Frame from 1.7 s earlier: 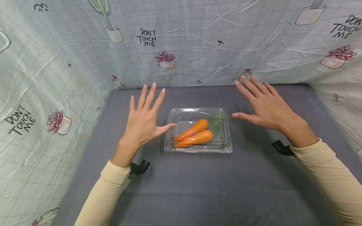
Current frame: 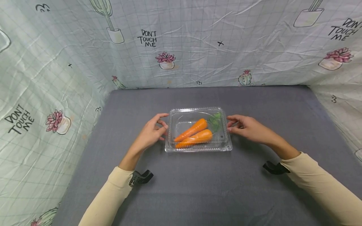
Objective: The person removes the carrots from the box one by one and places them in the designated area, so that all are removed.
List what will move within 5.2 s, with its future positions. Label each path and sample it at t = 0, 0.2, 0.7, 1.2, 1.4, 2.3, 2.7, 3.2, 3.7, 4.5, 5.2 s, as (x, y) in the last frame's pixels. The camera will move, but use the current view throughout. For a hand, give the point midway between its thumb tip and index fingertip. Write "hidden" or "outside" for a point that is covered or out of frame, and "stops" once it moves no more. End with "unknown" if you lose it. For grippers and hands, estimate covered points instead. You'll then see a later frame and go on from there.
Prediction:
right hand: (226, 124) (227, 124) (228, 126) (228, 131) (227, 133) (226, 137) (225, 139) (225, 141) stops

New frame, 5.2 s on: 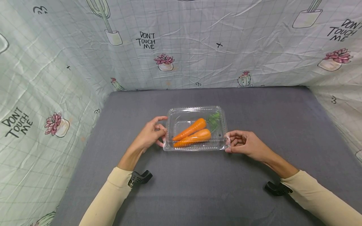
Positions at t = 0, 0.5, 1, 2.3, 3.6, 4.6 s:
right hand: (226, 145) (225, 145) (226, 147) (227, 139) (229, 127) (228, 112)

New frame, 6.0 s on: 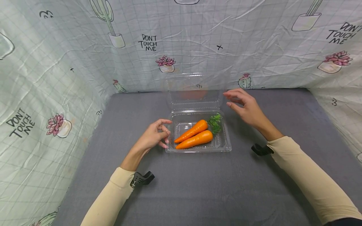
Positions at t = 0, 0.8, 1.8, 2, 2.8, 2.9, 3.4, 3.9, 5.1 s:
right hand: (225, 100) (222, 94) (220, 97) (220, 98) (220, 100) (220, 101) (220, 101) (217, 107) (203, 137)

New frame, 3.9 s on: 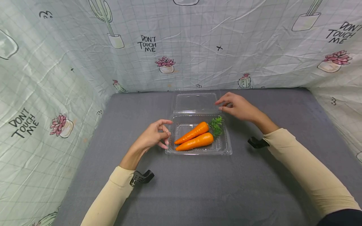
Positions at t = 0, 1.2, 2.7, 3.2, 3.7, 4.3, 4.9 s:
orange carrot with green leaves: (198, 141) (198, 141) (198, 144) (197, 145) (196, 143) (196, 136) (196, 127)
right hand: (217, 107) (202, 137) (203, 147) (200, 151) (199, 150) (197, 145) (196, 134)

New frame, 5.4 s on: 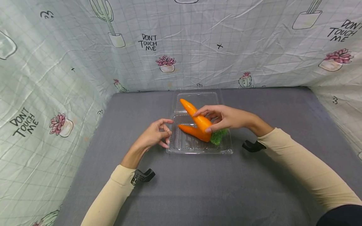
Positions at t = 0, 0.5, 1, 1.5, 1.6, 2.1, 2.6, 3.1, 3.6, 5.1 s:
orange carrot with green leaves: (199, 117) (202, 113) (209, 106) (216, 103) (216, 102) (223, 99) (230, 96) (234, 97) (236, 98) (240, 102)
right hand: (199, 124) (203, 119) (210, 112) (216, 107) (217, 106) (225, 102) (230, 100) (234, 99) (236, 99) (237, 103)

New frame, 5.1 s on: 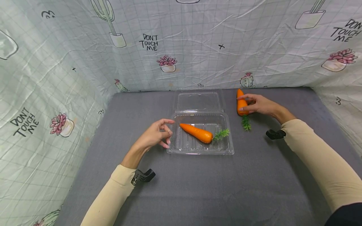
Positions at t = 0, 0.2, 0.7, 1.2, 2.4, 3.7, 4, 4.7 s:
right hand: (239, 104) (239, 103) (239, 103) (240, 103) (242, 101) (226, 105) (221, 109) (213, 117)

